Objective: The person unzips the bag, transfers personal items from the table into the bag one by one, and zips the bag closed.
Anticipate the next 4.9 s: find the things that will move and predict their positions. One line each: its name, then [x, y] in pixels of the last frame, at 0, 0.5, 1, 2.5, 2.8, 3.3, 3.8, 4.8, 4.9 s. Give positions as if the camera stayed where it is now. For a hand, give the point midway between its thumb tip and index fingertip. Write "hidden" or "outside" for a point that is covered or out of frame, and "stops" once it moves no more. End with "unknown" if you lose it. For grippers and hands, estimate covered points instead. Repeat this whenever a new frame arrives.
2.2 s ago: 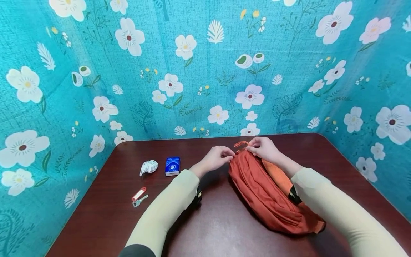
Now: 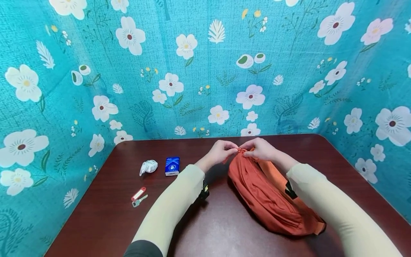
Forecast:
left hand: [242, 151] [239, 155] [236, 159] [241, 175] [246, 184] [263, 214] [261, 213] [248, 170] [247, 170]
right hand: [245, 152] [246, 152] [244, 151] [245, 158] [247, 157] [252, 151] [253, 151] [253, 154] [253, 154]

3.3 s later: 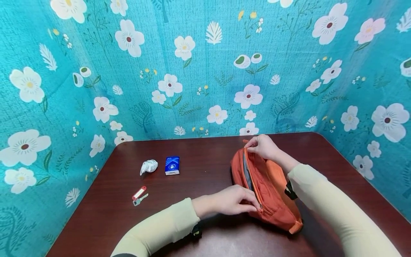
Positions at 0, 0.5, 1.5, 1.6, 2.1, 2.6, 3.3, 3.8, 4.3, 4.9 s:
left hand: [261, 210] [260, 209] [247, 168] [246, 168] [247, 167] [248, 166] [245, 168] [246, 169] [248, 171] [247, 172]
right hand: [250, 149] [251, 149] [252, 153] [251, 153] [250, 150] [251, 152] [258, 156] [254, 157] [254, 162] [260, 155]

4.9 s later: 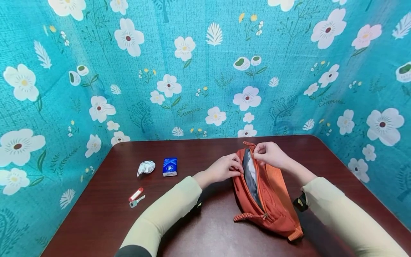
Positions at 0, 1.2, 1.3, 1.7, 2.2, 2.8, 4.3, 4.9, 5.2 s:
blue tissue pack: [170, 167] [170, 167] [170, 167] [170, 167] [170, 167] [170, 167] [171, 166] [174, 163] [184, 160]
left hand: [246, 174] [233, 175] [233, 176] [234, 176] [228, 175] [197, 168] [175, 166] [179, 163] [190, 161]
right hand: [259, 157] [271, 161] [270, 163] [267, 162] stops

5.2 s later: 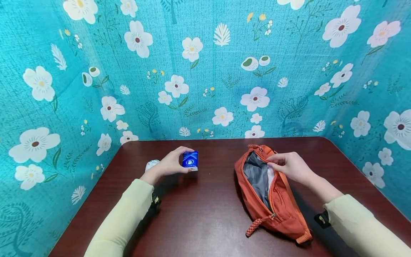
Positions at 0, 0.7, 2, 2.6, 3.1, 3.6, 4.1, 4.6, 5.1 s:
blue tissue pack: [190, 161] [231, 160] [256, 174] stops
left hand: [196, 161] [235, 161] [259, 175] [256, 171] [232, 174] [199, 170] [175, 163] [166, 161] [164, 166]

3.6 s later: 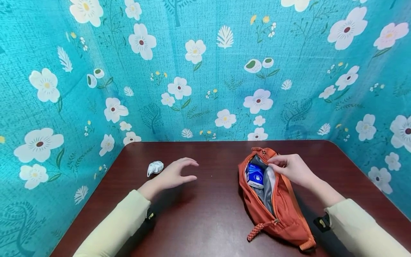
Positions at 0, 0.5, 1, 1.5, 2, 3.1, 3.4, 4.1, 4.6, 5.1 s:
coiled white cable: [155, 168] [155, 168] [155, 168] [158, 167] [156, 168] [176, 161] [189, 162] [218, 166] [242, 169] [256, 179]
left hand: [201, 172] [177, 165] [168, 163] [166, 168] [161, 168] [183, 160] [196, 162] [225, 166] [249, 169] [263, 179]

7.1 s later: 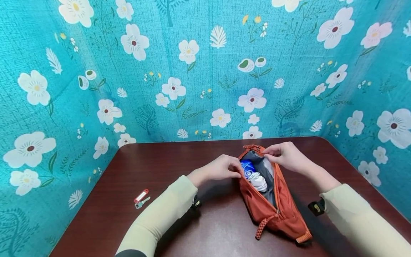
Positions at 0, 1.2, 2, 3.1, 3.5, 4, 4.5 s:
left hand: [246, 177] [240, 174] [230, 174] [156, 190] [144, 200] [141, 207] [142, 207]

